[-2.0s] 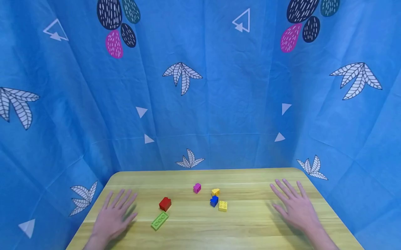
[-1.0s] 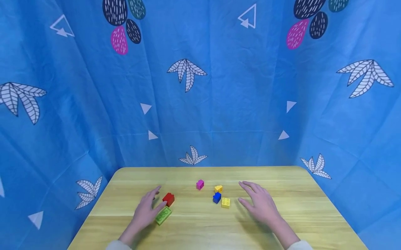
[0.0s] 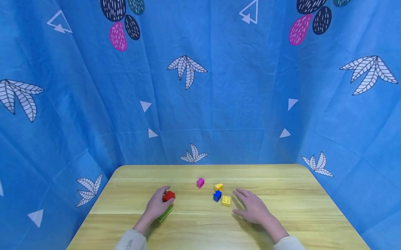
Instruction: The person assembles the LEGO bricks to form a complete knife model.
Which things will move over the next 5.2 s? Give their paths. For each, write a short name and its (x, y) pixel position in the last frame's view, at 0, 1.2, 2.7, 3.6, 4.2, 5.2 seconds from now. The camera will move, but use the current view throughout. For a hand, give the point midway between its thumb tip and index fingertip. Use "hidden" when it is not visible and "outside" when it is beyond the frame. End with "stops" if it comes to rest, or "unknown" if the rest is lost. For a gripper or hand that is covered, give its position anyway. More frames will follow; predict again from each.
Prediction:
red square LEGO brick: (169, 197) (170, 196) (209, 221) (211, 228) stops
left hand: (174, 192) (174, 192) (210, 219) (211, 227) (212, 228) (163, 207)

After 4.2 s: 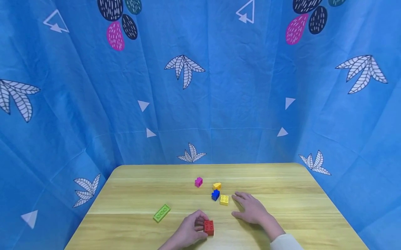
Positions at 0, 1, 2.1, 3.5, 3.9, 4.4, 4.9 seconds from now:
lime green flat LEGO plate: (162, 213) (162, 213) (162, 212) (177, 208) (182, 208) (188, 210) (197, 212)
left hand: (210, 227) (162, 207) (162, 212) (178, 209) (182, 209) (188, 210) (196, 211)

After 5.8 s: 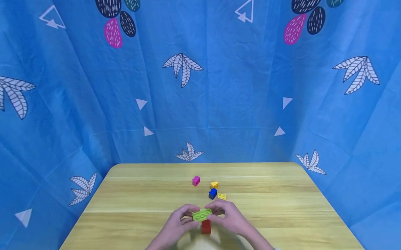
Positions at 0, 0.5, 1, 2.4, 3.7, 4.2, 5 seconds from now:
left hand: (201, 214) (200, 214) (200, 212) (203, 217) (205, 221) stops
right hand: (207, 211) (208, 210) (207, 210) (207, 215) (209, 220) stops

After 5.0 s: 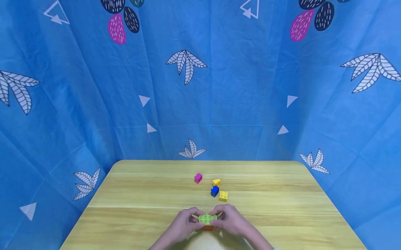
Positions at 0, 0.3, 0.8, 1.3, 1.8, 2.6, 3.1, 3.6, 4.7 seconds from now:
yellow square LEGO brick: (224, 196) (224, 196) (224, 196) (224, 196) (223, 195) (223, 195) (221, 199) (213, 209) (208, 218)
right hand: (211, 219) (210, 219) (210, 219) (210, 219) (222, 193) (223, 194) (220, 197) (212, 207) (207, 215)

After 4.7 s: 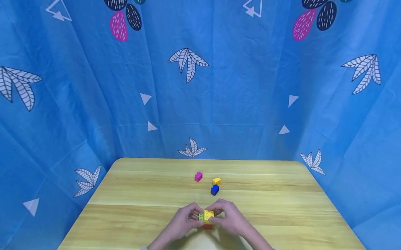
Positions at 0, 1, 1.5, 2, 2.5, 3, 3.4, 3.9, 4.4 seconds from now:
right hand: (208, 213) (207, 215) (207, 214) (207, 216) (207, 215) (212, 208) (222, 199) (220, 189) (214, 188)

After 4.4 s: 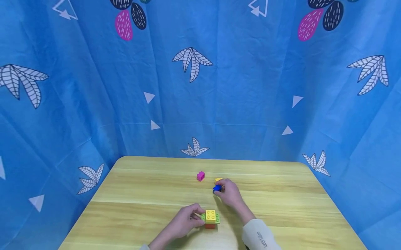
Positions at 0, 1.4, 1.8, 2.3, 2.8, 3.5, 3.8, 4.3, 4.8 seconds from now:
blue LEGO brick: (217, 189) (214, 200) (214, 204) (212, 211) stops
right hand: (216, 187) (215, 197) (214, 203) (213, 211) stops

